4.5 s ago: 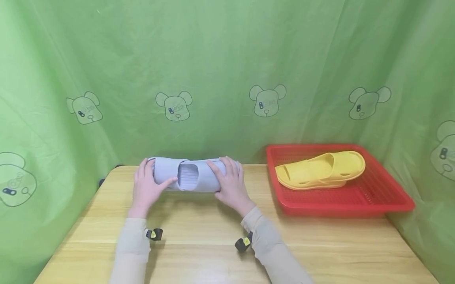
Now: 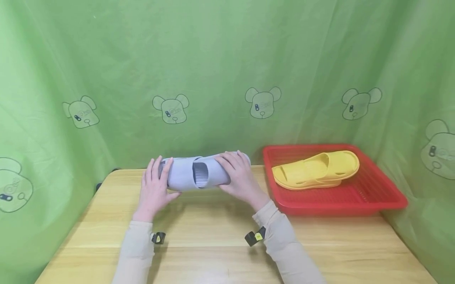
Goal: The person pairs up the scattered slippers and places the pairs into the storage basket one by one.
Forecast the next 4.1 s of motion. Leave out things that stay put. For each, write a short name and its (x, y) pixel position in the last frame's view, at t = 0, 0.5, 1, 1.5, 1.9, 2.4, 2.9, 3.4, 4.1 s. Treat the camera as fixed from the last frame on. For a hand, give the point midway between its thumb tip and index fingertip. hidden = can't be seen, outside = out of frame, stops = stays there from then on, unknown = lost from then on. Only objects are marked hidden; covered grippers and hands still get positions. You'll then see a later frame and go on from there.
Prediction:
pair of lavender slippers: (205, 172) (215, 168) (228, 165) (244, 159) (256, 158) (269, 157) (286, 154) (300, 155) (320, 161)
left hand: (189, 177) (192, 174) (197, 172) (198, 172) (201, 171) (209, 170) (221, 172) (234, 172) (250, 168)
right hand: (228, 171) (239, 166) (252, 164) (269, 158) (281, 157) (295, 157) (316, 153) (332, 153) (349, 156)

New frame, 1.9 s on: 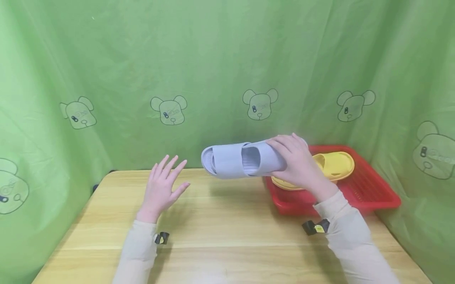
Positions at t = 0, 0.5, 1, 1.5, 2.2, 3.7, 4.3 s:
pair of lavender slippers: (254, 159) (266, 158) (283, 155) (296, 155) (316, 161) (329, 177) (326, 180)
left hand: (199, 171) (207, 171) (220, 172) (232, 172) (248, 169) (282, 176) (288, 175)
right hand: (279, 158) (291, 157) (312, 154) (328, 153) (344, 157) (350, 170) (344, 175)

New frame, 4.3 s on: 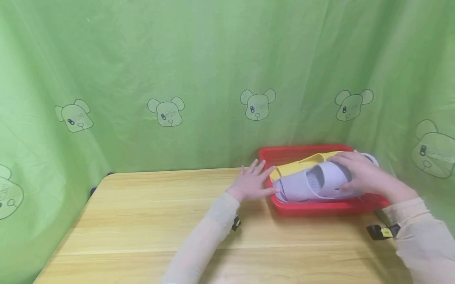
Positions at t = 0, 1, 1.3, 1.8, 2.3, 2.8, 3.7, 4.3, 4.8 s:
pair of lavender slippers: (325, 180) (323, 180) (324, 181) (324, 182) (325, 184) (326, 186) stops
right hand: (343, 175) (331, 177) (328, 175) (328, 172) (331, 174) (335, 177) (336, 178) (335, 177) (336, 172)

